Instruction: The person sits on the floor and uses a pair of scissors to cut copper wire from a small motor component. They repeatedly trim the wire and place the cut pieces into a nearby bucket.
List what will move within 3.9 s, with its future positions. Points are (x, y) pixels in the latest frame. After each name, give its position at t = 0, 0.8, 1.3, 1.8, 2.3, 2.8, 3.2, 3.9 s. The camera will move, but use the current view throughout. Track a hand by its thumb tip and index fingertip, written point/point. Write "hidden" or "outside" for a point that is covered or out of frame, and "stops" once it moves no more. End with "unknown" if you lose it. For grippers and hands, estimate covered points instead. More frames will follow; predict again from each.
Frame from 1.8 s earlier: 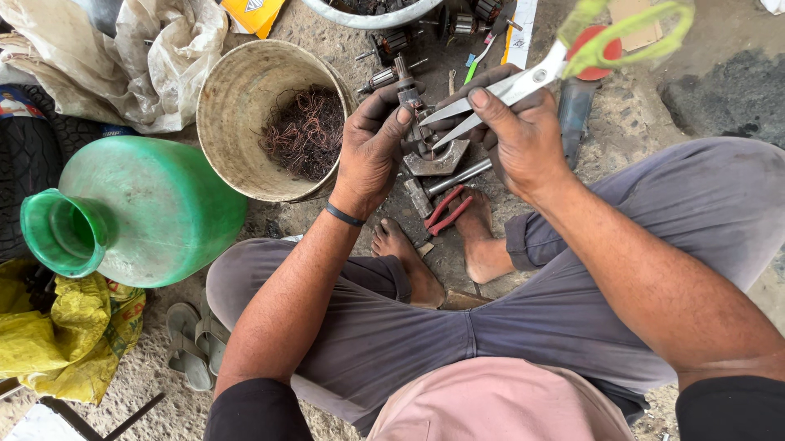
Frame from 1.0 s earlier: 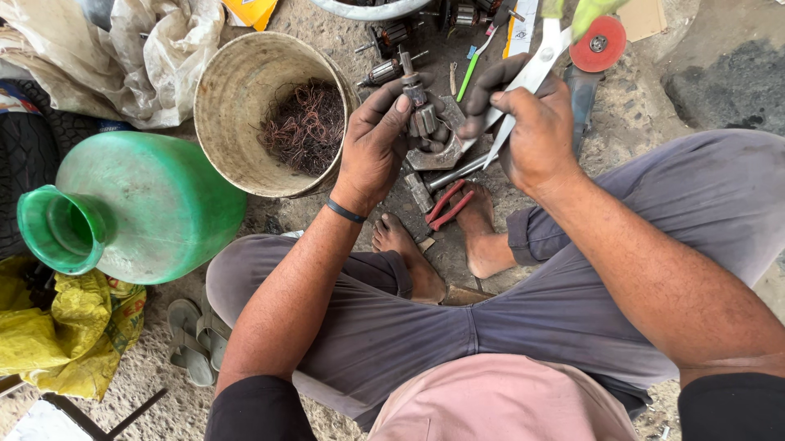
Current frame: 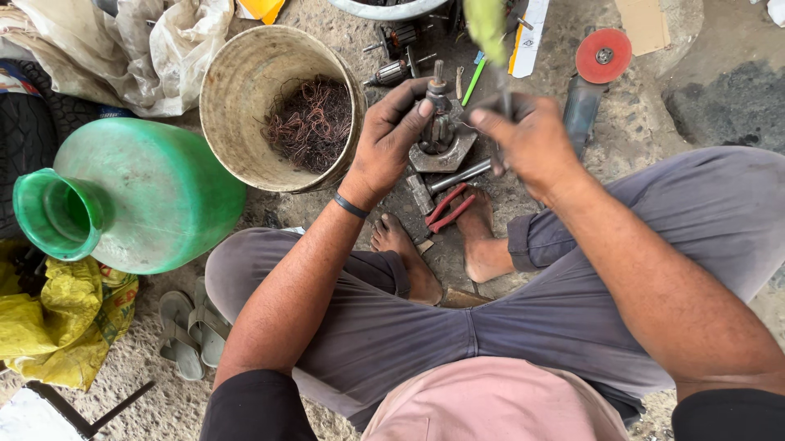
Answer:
green-handled scissors: (495, 51) (509, 54) (471, 65) (543, 34) (457, 70) (468, 70) (498, 52) (463, 59)
small motor armature: (439, 110) (433, 107) (406, 91) (403, 86) (423, 103) (423, 97) (393, 75) (418, 82)
left hand: (431, 106)/(442, 87) (438, 110)/(436, 85) (398, 82)/(402, 65) (388, 77)/(403, 64) (409, 88)/(427, 79) (429, 102)/(423, 79) (376, 71)/(380, 54) (406, 79)/(417, 55)
right hand: (478, 114)/(476, 114) (472, 110)/(485, 116) (459, 136)/(469, 139) (509, 79)/(520, 62) (459, 129)/(466, 109) (464, 121)/(479, 116) (486, 107)/(493, 103) (454, 116)/(462, 111)

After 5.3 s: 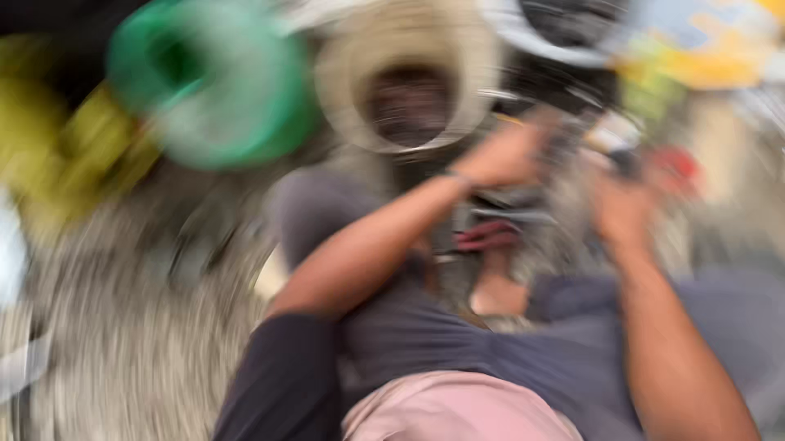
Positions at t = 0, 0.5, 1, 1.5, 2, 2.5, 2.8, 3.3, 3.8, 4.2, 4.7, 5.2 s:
green-handled scissors: (640, 108) (652, 125) (635, 127) (624, 129) (646, 129) (652, 135) (641, 127) (633, 125) (631, 135) (603, 130) (615, 142) (624, 149)
small motor armature: (554, 137) (565, 142) (560, 124) (564, 123) (565, 103) (555, 92) (562, 111) (579, 146) (580, 139) (559, 149) (572, 149) (571, 153)
left hand: (557, 170)/(569, 120) (559, 167)/(576, 129) (560, 146)/(564, 112) (566, 147)/(573, 108) (558, 122)/(567, 93) (540, 81)/(560, 76) (552, 112)/(567, 101) (569, 154)/(580, 136) (567, 145)/(579, 128) (550, 151)/(563, 141) (566, 157)/(578, 141) (564, 149)/(576, 149)
right hand: (592, 166)/(604, 160) (605, 158)/(611, 164) (592, 164)/(599, 166) (584, 169)/(591, 169) (594, 167)/(597, 168) (606, 168)/(610, 173) (613, 163)/(630, 151) (597, 165)/(601, 166) (586, 167)/(581, 165) (575, 172)/(572, 168) (578, 171)/(572, 175) (583, 174)/(577, 180)

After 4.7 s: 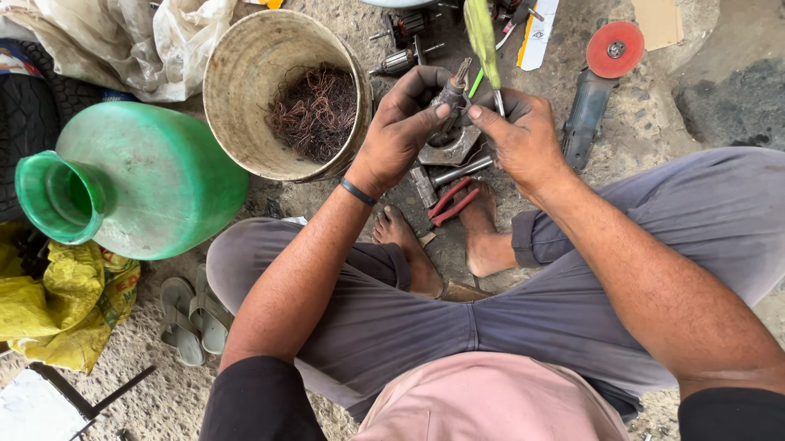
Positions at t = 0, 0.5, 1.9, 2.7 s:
green-handled scissors: (489, 61) (500, 63) (561, 38) (561, 62)
small motor armature: (450, 98) (454, 99) (428, 73) (316, 51)
copper wire strand: hidden (470, 111) (484, 75) (475, 84)
left hand: (447, 110)/(452, 86) (444, 101)/(459, 91) (418, 74)/(429, 49) (303, 33)/(311, 38)
right hand: (473, 112)/(473, 117) (478, 113)/(479, 120) (523, 67)/(521, 81) (522, 102)/(532, 111)

